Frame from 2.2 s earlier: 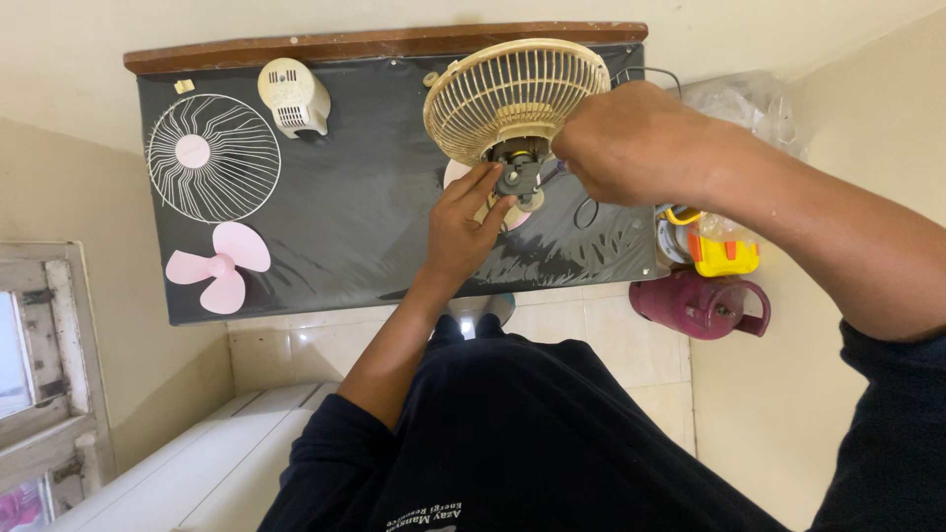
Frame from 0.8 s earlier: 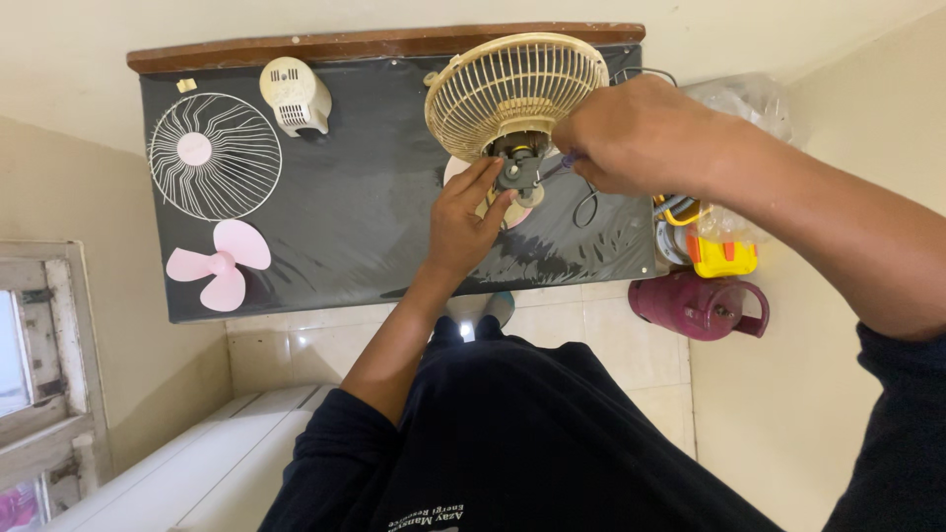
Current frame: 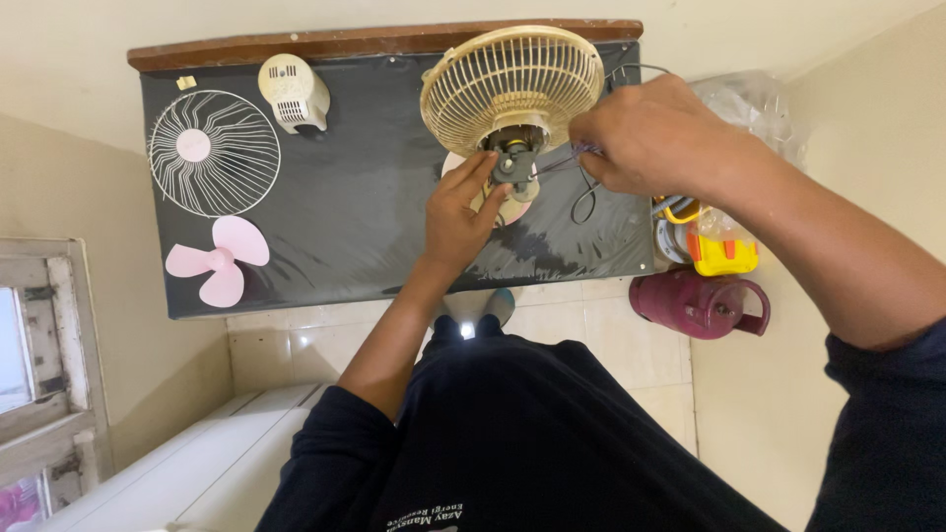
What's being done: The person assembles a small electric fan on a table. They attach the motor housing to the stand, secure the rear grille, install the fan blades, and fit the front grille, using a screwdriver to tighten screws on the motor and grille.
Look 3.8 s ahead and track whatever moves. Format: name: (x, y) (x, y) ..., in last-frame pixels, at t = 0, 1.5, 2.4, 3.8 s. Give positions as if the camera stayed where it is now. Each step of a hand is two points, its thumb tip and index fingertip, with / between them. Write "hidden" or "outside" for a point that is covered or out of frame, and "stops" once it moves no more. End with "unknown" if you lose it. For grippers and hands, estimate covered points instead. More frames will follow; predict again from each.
blue-handled screwdriver: (571, 157) (552, 250) stops
right hand: (587, 160)/(596, 144) (566, 216)/(576, 195) (528, 180)/(539, 142) (529, 192)/(542, 147)

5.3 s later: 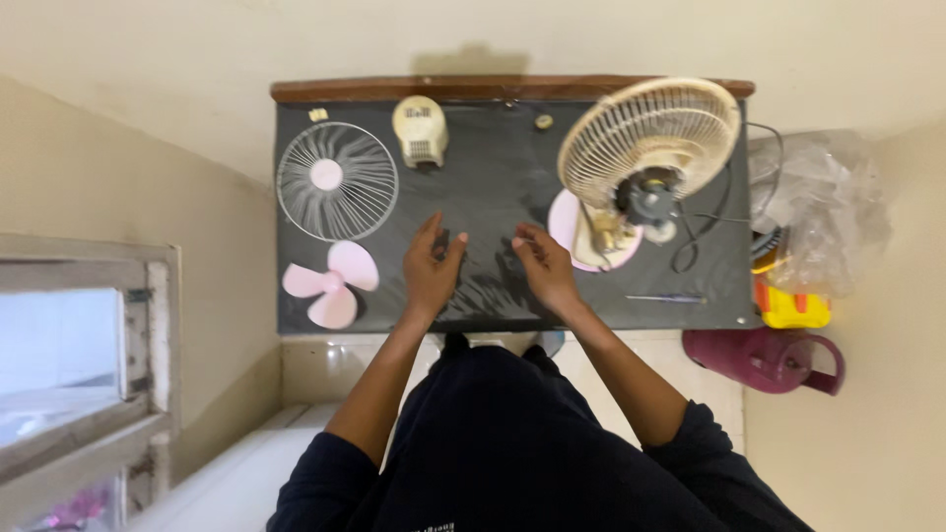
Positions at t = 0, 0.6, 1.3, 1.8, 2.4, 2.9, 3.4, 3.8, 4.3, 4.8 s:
cream vented motor cover: (420, 132) (417, 132) (432, 140) (476, 181) (525, 220) (651, 241) (664, 223) (656, 220) (655, 221) (645, 216)
left hand: (463, 237)/(439, 211) (400, 136)/(368, 125) (406, 125)/(387, 115) (447, 179)/(433, 163) (515, 234)/(495, 204) (687, 282)/(650, 240) (691, 269)/(663, 222) (685, 269)/(661, 218) (688, 271)/(665, 222) (683, 265)/(652, 213)
right hand: (518, 243)/(520, 228) (436, 138)/(451, 134) (428, 125)/(442, 122) (471, 169)/(487, 163) (542, 229)/(558, 206) (708, 275)/(718, 241) (718, 263)/(743, 226) (708, 263)/(735, 222) (717, 267)/(740, 222) (713, 260)/(734, 218)

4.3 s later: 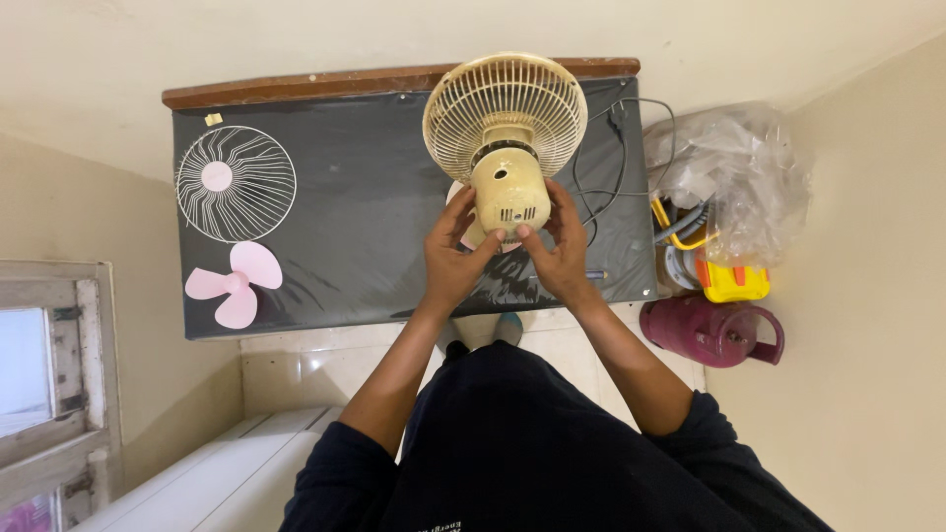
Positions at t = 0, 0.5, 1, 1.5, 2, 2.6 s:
cream vented motor cover: (510, 192) (503, 188) (510, 177) (512, 170) (511, 171) (506, 162)
left hand: (500, 233)/(473, 187) (496, 228)/(471, 179) (498, 214)/(476, 167) (501, 214)/(467, 160) (505, 216)/(426, 123) (499, 204)/(420, 112)
right hand: (520, 226)/(542, 180) (521, 220)/(543, 178) (525, 209)/(546, 164) (528, 205)/(550, 163) (529, 208)/(590, 132) (529, 193)/(585, 117)

